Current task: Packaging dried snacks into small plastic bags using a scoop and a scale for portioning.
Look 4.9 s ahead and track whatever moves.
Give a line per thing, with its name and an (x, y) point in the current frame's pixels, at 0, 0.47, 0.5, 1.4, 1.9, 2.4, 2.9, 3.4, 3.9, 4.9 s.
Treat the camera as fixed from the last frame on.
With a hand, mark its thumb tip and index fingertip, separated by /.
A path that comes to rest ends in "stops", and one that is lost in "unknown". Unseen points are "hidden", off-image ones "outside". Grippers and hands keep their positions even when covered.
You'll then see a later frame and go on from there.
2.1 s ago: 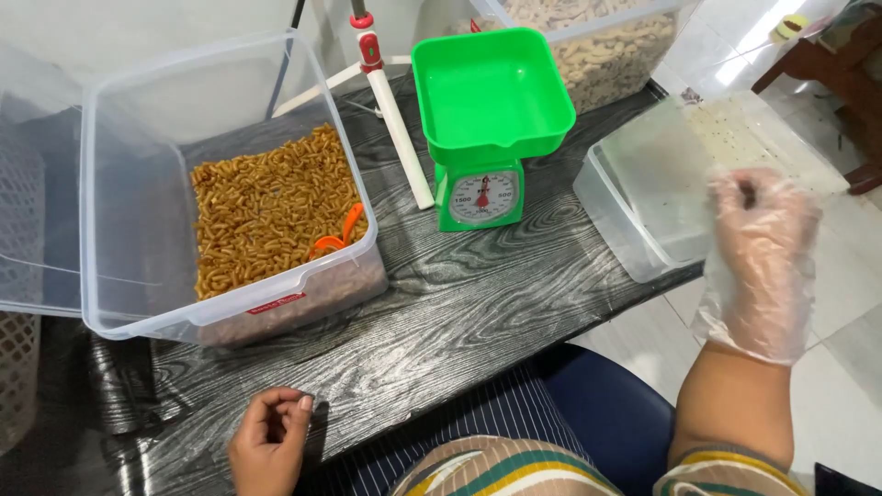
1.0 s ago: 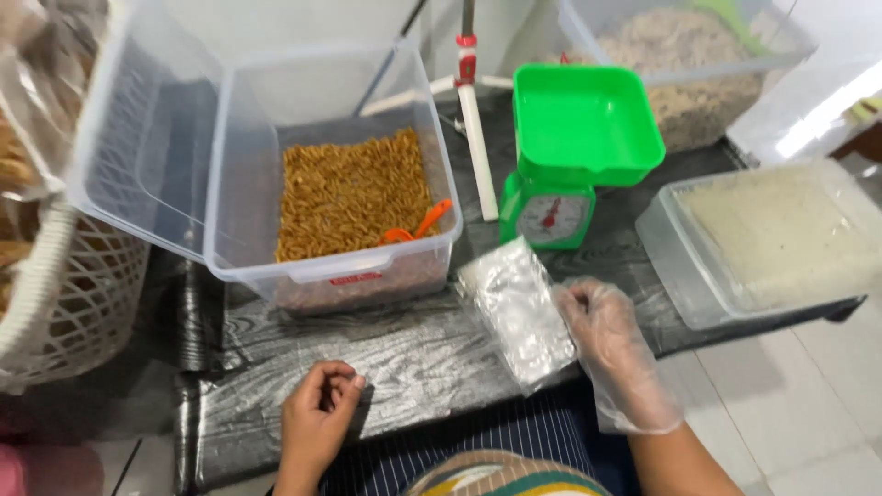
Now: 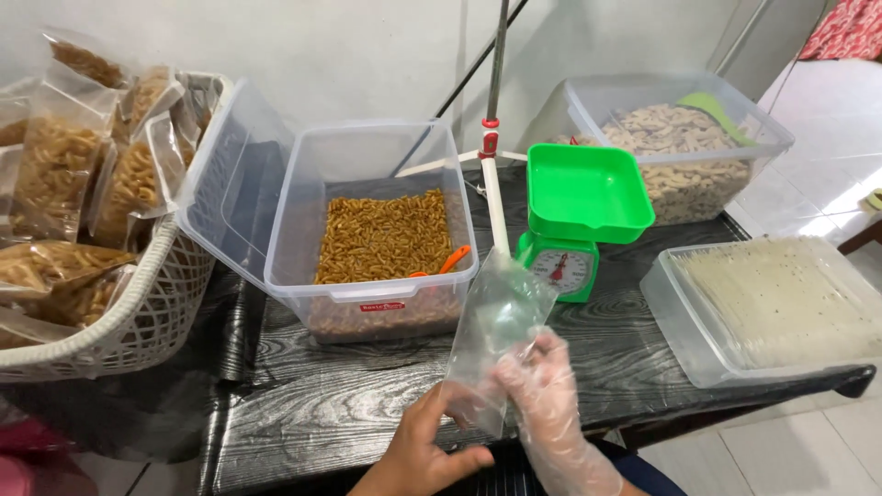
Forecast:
clear plastic zip bag: (499, 338) (473, 364) (473, 364) (435, 371) (406, 377) (426, 375) (424, 375) (336, 344) (259, 339) (252, 331)
orange plastic scoop: (441, 267) (441, 267) (441, 267) (441, 267) (441, 267) (441, 267) (441, 267) (441, 267) (412, 273) (361, 273)
left hand: (488, 458)/(479, 406) (460, 462)/(429, 376) (460, 476)/(417, 365) (465, 408)/(453, 342) (453, 378)/(477, 360) (429, 374)/(423, 337) (433, 378)/(420, 334) (377, 365)/(335, 292) (308, 352)/(264, 282) (291, 347)/(265, 285)
right hand: (502, 372)/(534, 338) (475, 396)/(504, 337) (473, 398)/(502, 338) (469, 407)/(469, 402) (460, 402)/(448, 403) (465, 403)/(445, 371) (453, 397)/(432, 366) (446, 248)/(448, 241) (411, 247)/(420, 241) (383, 273)/(380, 282)

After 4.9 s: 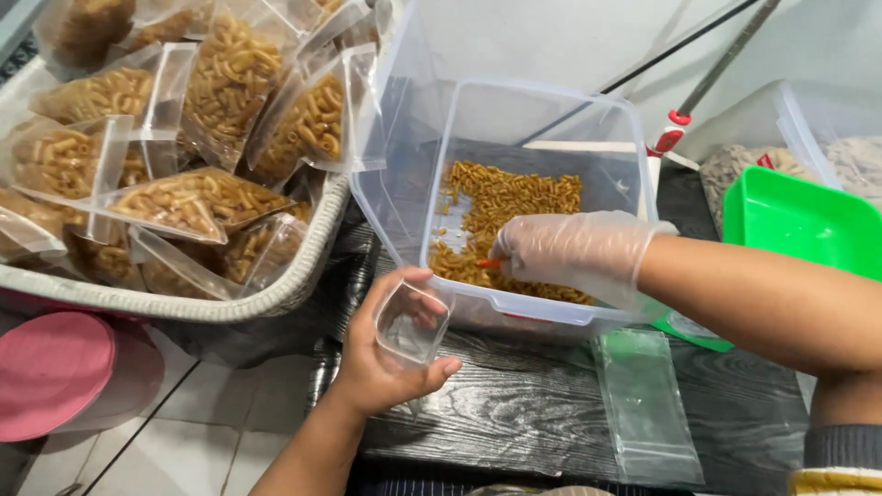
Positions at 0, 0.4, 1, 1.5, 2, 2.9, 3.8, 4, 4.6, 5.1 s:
clear plastic zip bag: (411, 331) (451, 332) (522, 212) (524, 173) (450, 208) (470, 227) (522, 169) (528, 167) (508, 191) (441, 320)
orange plastic scoop: (489, 262) (512, 262) (622, 126) (643, 61) (492, 199) (537, 248) (632, 84) (637, 81) (562, 170) (526, 223)
left hand: (454, 363)/(427, 278) (495, 367)/(470, 271) (609, 223)/(557, 156) (581, 148)/(536, 90) (499, 186)/(449, 107) (553, 224)/(519, 139) (590, 171)/(548, 112) (593, 146)/(558, 88) (570, 172)/(521, 73) (498, 322)/(458, 222)
right hand: (512, 267)/(500, 273) (554, 242)/(541, 247) (697, 104)/(672, 117) (731, 152)/(692, 70) (521, 193)/(523, 204) (587, 214)/(570, 223) (701, 66)/(706, 61) (675, 173)/(682, 145) (615, 186)/(604, 183) (559, 223)/(566, 233)

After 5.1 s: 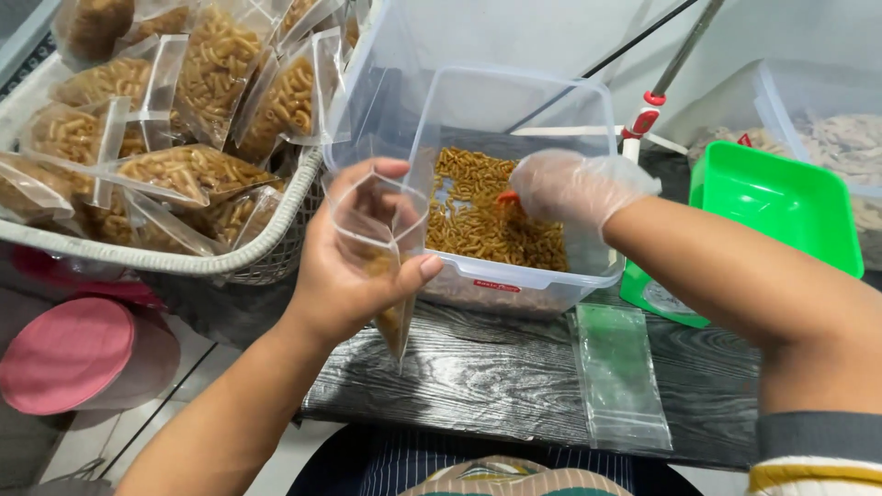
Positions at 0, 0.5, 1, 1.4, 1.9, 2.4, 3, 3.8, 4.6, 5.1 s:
clear plastic zip bag: (386, 262) (410, 248) (435, 217) (491, 159) (451, 136) (424, 212) (438, 205) (484, 159) (471, 225) (485, 312)
orange plastic scoop: (504, 201) (503, 252) (574, 141) (553, 63) outside (472, 222) (527, 177) (555, 72) (509, 235) (545, 267)
left hand: (435, 263)/(402, 177) (457, 253)/(432, 180) (497, 224)/(476, 169) (553, 133)/(519, 78) (503, 111)/(463, 50) (483, 229)/(441, 126) (501, 200)/(474, 124) (536, 130)/(502, 96) (527, 246)/(481, 145) (533, 365)/(506, 264)
right hand: (536, 201)/(544, 211) (524, 239)/(511, 245) (650, 95)/(642, 112) (652, 63)/(641, 93) (621, 58)/(612, 25) (495, 222)/(500, 222) (580, 149)/(582, 152) (597, 110)/(602, 108) (546, 219)/(549, 228) (574, 247)/(570, 264)

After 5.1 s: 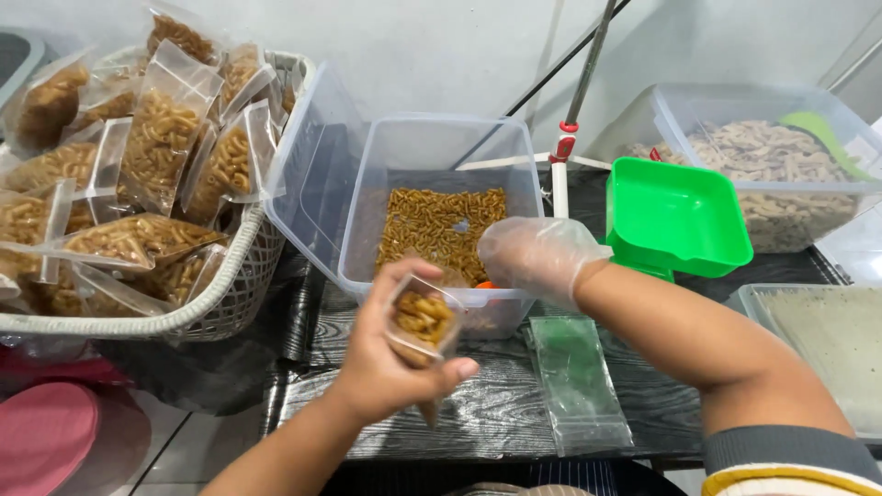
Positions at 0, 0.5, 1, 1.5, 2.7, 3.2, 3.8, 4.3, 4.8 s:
clear plastic zip bag: (422, 331) (491, 353) (473, 372) (475, 375) (484, 374) (503, 380) (729, 203) (688, 195) (690, 209)
left hand: (468, 372)/(438, 284) (528, 385)/(480, 313) (496, 415)/(466, 335) (496, 424)/(486, 358) (493, 420)/(470, 341) (472, 426)/(455, 345) (455, 417)/(442, 361) (450, 427)/(443, 385) (447, 425)/(440, 386)
right hand: (512, 263)/(513, 280) (501, 408)/(488, 351) (484, 397)/(499, 399) (488, 403)/(498, 401) (511, 373)/(501, 371) (521, 386)/(511, 379) outside/(858, 180) (769, 156)/(763, 161) (781, 205)/(796, 199)

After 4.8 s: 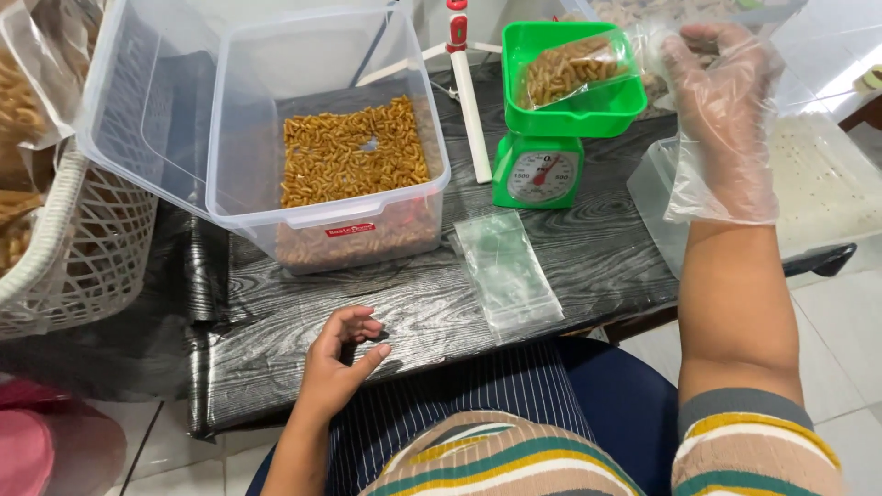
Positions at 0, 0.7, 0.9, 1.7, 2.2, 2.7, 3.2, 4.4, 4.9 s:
clear plastic zip bag: (586, 69) (584, 48) outside (404, 312) (394, 314) (397, 313) (399, 311) hidden outside
left hand: (385, 347)/(372, 312) (383, 344)/(371, 313) (380, 345)/(371, 314) (390, 307)/(392, 299) (381, 303)/(385, 299) (383, 306)/(384, 304) (374, 310)/(390, 303) (292, 322)/(282, 299) (281, 321)/(276, 301)
right hand: (669, 41)/(686, 33) outside/(641, 23) outside (399, 302)/(396, 274) (375, 302)/(394, 302) (377, 307)/(385, 299) (394, 311)/(407, 296) unknown

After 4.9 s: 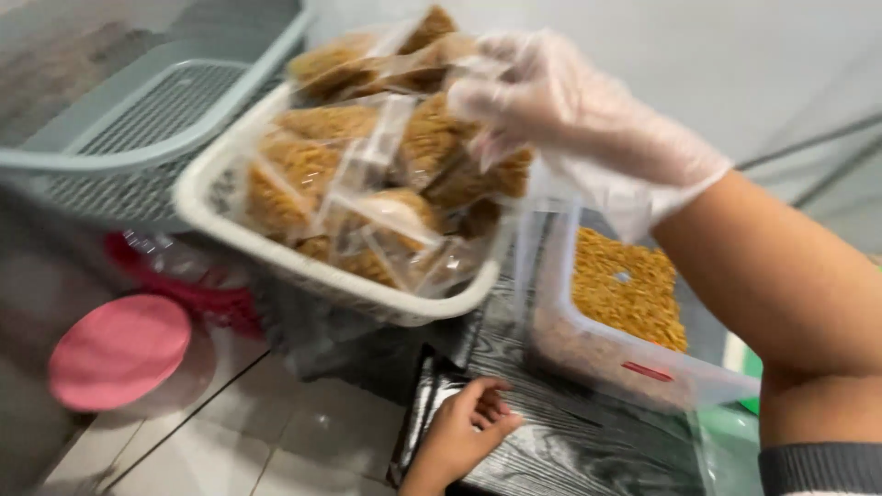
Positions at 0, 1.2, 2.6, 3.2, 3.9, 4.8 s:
clear plastic zip bag: (420, 66) (515, 83) stops
left hand: (516, 419)/(510, 392) (542, 447)/(536, 423) outside/(764, 450) outside/(781, 480) outside/(743, 452) (688, 478)/(679, 428)
right hand: (458, 102)/(454, 102) outside outside outside outside outside

